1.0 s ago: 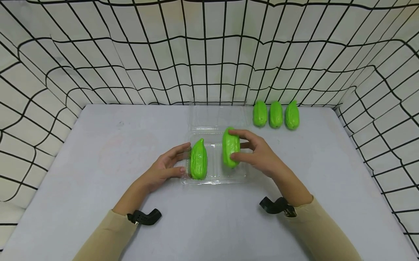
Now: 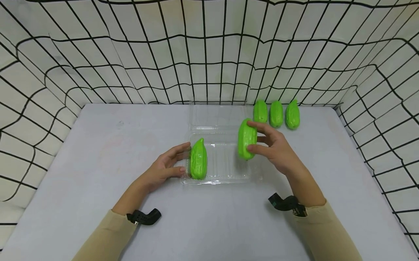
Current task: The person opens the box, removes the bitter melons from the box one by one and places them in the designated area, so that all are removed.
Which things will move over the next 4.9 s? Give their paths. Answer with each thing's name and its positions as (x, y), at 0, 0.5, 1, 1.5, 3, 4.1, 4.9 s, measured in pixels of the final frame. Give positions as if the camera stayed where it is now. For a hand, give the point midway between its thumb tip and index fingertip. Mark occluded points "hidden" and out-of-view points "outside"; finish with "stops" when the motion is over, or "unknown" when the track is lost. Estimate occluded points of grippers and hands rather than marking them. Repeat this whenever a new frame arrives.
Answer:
green bitter melon: (247, 140) (258, 135) (265, 132) (270, 130) (268, 136) (265, 141) (267, 140)
right hand: (240, 136) (250, 130) (258, 127) (263, 126) (259, 132) (254, 137) (258, 133)

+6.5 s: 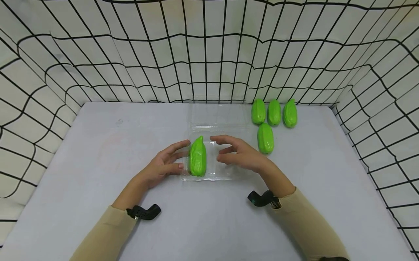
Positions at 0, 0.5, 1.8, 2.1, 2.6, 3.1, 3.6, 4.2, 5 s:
green bitter melon: (198, 157) (198, 157) (198, 157) (199, 157) (202, 156) (207, 152) (214, 150) (228, 146) (260, 131)
right hand: (206, 148) (195, 151) (185, 155) (185, 156) (188, 154) (193, 151) (201, 149) (216, 145) (251, 128)

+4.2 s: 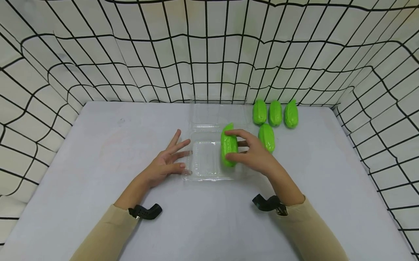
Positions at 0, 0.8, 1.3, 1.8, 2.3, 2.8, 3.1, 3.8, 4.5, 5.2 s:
green bitter melon: (229, 146) (261, 131) (271, 130) (278, 129) (283, 129) (285, 129) (286, 131) (284, 137) (284, 142) (284, 143)
right hand: (217, 145) (252, 128) (262, 124) (269, 122) (274, 123) (276, 124) (276, 125) (275, 132) (274, 136) (273, 131)

